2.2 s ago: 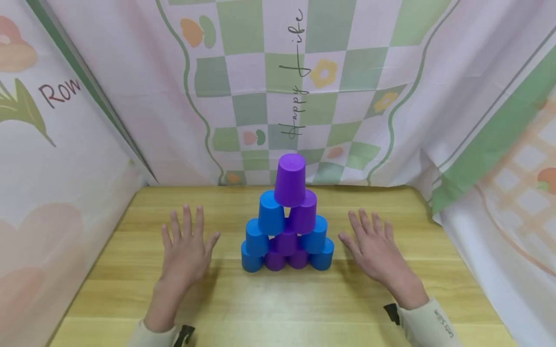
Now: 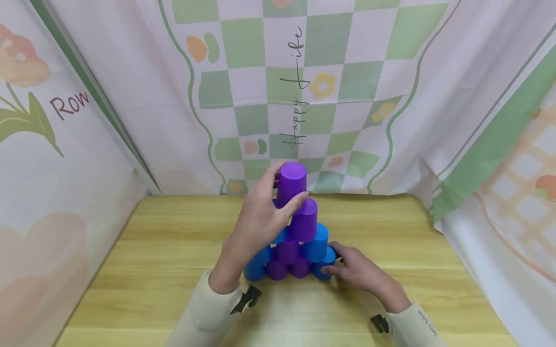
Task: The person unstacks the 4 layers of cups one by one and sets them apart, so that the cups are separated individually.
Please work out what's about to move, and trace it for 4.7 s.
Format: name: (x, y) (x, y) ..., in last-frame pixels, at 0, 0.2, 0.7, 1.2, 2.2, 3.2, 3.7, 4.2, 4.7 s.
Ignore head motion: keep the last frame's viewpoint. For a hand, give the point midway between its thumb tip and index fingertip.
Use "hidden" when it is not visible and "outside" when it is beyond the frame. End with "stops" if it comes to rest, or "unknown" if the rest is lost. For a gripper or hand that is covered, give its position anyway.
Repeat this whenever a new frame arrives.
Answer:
purple plastic cup: (292, 186) (285, 183) (227, 182) (185, 200) (162, 226) (155, 238) stops
left hand: (309, 178) (300, 176) (240, 176) (196, 191) (173, 221) (164, 235) (162, 237) (164, 240) (159, 240)

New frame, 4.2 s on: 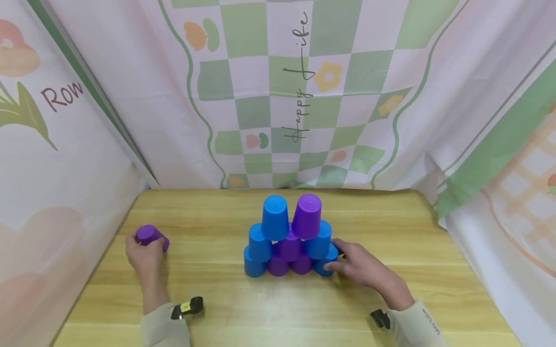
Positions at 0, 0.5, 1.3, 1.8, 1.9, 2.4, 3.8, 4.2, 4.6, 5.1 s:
blue plastic cup: (275, 218) (275, 218) (275, 218) (275, 218) (275, 218) (275, 218) (270, 214) (259, 211) (243, 207) (229, 208)
left hand: (162, 237) (157, 237) (172, 202) (254, 204) (263, 206) (285, 211) (282, 210) (270, 206) (255, 202) (241, 203)

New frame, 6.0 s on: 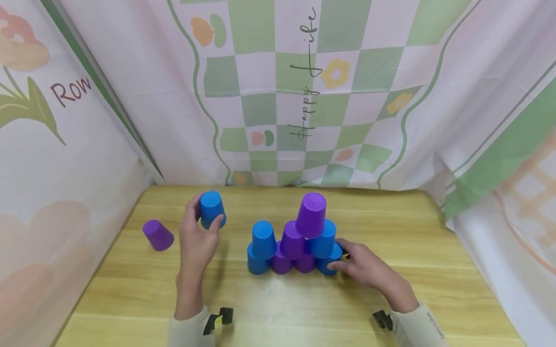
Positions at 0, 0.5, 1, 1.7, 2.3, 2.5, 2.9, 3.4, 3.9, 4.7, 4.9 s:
blue plastic cup: (212, 209) (198, 214) (186, 222) (184, 226) stops
left hand: (224, 205) (210, 211) (199, 220) (195, 223) (193, 223) (192, 222) (188, 214) (192, 203) (248, 192) (322, 202) (323, 204)

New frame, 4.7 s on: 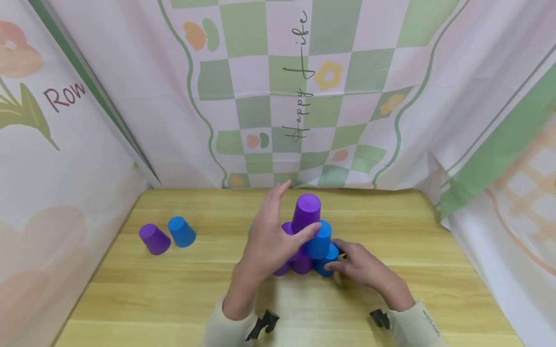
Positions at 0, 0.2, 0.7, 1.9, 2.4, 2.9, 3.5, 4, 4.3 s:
purple plastic cup: (306, 215) (306, 215) (305, 215) (303, 214) (302, 212) (294, 208) (277, 201) (261, 197) (252, 195)
left hand: (316, 202) (318, 205) (319, 208) (318, 208) (316, 207) (307, 204) (290, 197) (274, 193) (264, 189)

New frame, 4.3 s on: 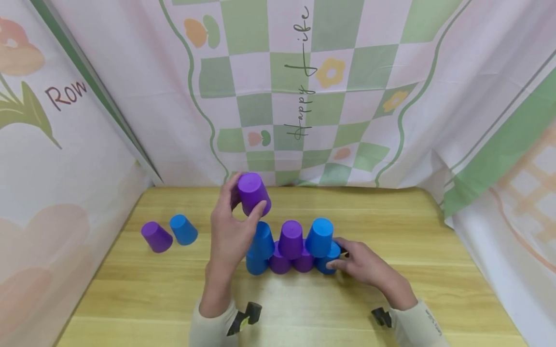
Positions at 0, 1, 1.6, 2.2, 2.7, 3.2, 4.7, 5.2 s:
purple plastic cup: (254, 194) (220, 193) (212, 197) (208, 202) (207, 207) (208, 210) (206, 220) (206, 220)
left hand: (265, 188) (233, 186) (225, 190) (223, 196) (222, 203) (222, 207) (219, 213) (219, 214)

